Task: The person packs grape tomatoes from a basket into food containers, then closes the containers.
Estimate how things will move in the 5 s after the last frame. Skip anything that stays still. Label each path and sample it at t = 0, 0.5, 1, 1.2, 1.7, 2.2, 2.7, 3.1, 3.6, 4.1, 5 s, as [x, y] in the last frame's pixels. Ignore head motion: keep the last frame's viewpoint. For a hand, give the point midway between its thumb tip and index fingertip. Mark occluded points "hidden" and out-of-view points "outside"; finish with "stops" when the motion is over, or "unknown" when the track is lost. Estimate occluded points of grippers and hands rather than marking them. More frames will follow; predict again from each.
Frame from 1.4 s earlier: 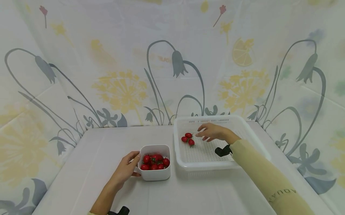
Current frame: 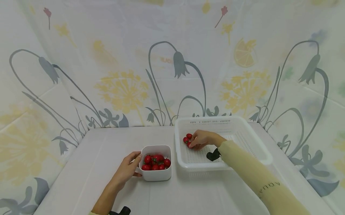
red grape tomato: [189, 144] [189, 140] [189, 133] [188, 133] [182, 136] [170, 150] [160, 156] [156, 159] [156, 162] hidden hidden
right hand: [192, 146] [192, 139] [192, 135] [191, 134] [185, 139] [172, 151] [162, 157] [159, 160] [156, 162] [163, 153] [194, 132]

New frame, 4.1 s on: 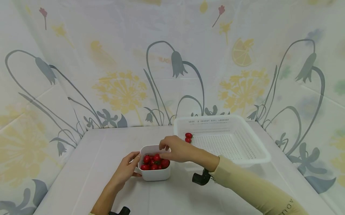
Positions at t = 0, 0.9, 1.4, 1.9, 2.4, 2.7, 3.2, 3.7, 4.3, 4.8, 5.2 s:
red grape tomato: [188, 140] [188, 140] [188, 140] [188, 140] [188, 140] [187, 141] [184, 145] [185, 140] [186, 135] [184, 137] [179, 141]
right hand: [162, 153] [193, 131] [199, 128] [198, 131] [193, 139] [190, 141] [186, 144] [187, 140] [189, 136] [186, 138] [182, 141]

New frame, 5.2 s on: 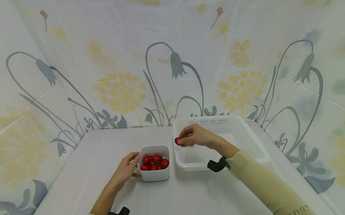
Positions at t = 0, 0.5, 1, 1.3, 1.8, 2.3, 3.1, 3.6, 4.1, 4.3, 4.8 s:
red grape tomato: [178, 141] [171, 146] [164, 149] [160, 150] [156, 155] [154, 158] hidden hidden hidden hidden hidden
right hand: [181, 142] [173, 147] [167, 149] [163, 151] [158, 156] [154, 160] [152, 164] [151, 162] [163, 150] [172, 142] [188, 129]

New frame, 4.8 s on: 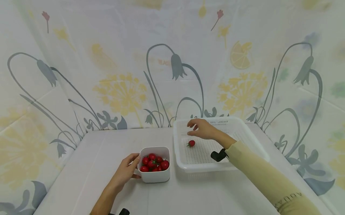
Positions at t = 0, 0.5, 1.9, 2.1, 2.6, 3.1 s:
red grape tomato with green stem: [191, 143] [191, 143] [191, 145] [189, 145] [184, 142] [177, 141]
right hand: [189, 131] [196, 132] [192, 148] [190, 147] [186, 145] [178, 144]

